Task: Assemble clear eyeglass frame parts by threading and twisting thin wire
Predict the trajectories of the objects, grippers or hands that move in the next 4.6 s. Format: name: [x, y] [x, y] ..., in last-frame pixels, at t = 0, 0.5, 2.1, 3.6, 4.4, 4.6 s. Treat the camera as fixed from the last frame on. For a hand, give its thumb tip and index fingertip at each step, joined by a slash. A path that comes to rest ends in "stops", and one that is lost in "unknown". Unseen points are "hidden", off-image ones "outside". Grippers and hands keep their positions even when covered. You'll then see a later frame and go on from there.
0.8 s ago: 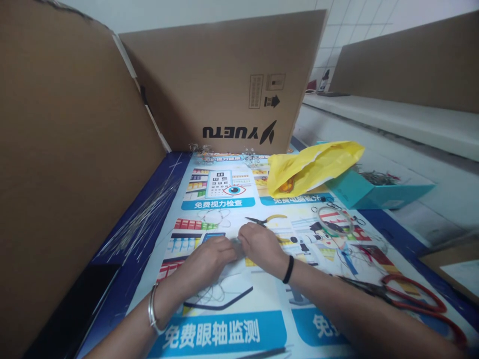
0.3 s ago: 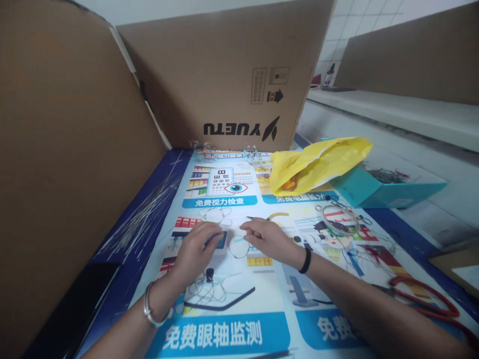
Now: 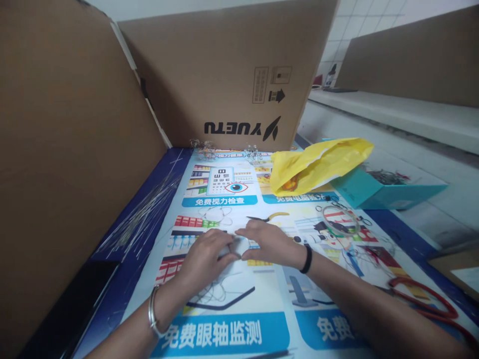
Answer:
thin silver wire loop: [239, 245] [238, 246] [240, 245] [238, 242] [213, 212] [214, 213]
left hand: [235, 255]/[237, 244] [234, 257]/[235, 252] [235, 260]/[244, 266] [227, 243]/[228, 246] [205, 208]/[206, 210] [205, 210]/[207, 212]
right hand: [243, 258]/[236, 233] [241, 258]/[235, 238] [246, 231]/[249, 232] [249, 239]/[250, 241] [218, 206]/[217, 207] [220, 206]/[218, 208]

